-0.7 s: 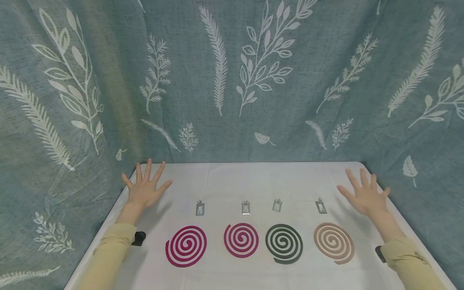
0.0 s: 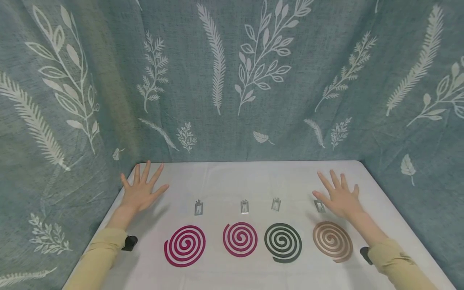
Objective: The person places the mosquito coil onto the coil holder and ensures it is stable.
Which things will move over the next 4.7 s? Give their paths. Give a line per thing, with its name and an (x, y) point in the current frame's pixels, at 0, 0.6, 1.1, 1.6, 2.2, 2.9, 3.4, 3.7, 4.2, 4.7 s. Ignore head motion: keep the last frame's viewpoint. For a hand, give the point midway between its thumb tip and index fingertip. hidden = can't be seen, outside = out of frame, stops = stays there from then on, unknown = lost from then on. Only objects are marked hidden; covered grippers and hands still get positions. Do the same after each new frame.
left hand: (159, 174) (162, 180) (166, 186) (170, 190) (173, 202) (176, 217) (178, 220) (179, 222) (175, 227) (176, 228)
right hand: (305, 181) (284, 188) (269, 196) unknown

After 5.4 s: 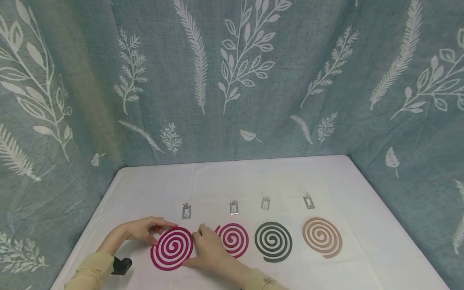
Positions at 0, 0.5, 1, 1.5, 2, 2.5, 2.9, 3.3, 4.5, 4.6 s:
dark magenta mosquito coil: (173, 248) (178, 238) (179, 237) (180, 236) (179, 236) (176, 224) (177, 212) (180, 203) (183, 205) (184, 205)
left hand: (162, 232) (163, 227) (163, 225) (162, 225) (161, 224) (156, 215) (156, 205) (159, 199) (163, 202) (163, 202)
right hand: (180, 247) (188, 233) (189, 232) (188, 232) (188, 229) (186, 218) (187, 206) (192, 199) (192, 203) (192, 204)

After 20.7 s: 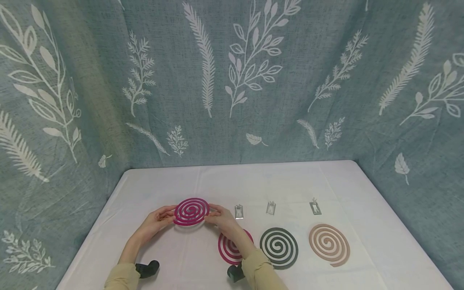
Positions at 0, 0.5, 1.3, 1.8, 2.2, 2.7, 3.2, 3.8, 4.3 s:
left hand: (170, 209) (170, 209) (169, 209) (169, 209) (169, 209) (168, 210) (166, 212) (161, 207) (163, 195)
right hand: (198, 209) (199, 209) (198, 208) (198, 208) (198, 208) (199, 207) (199, 207) (204, 201) (216, 206)

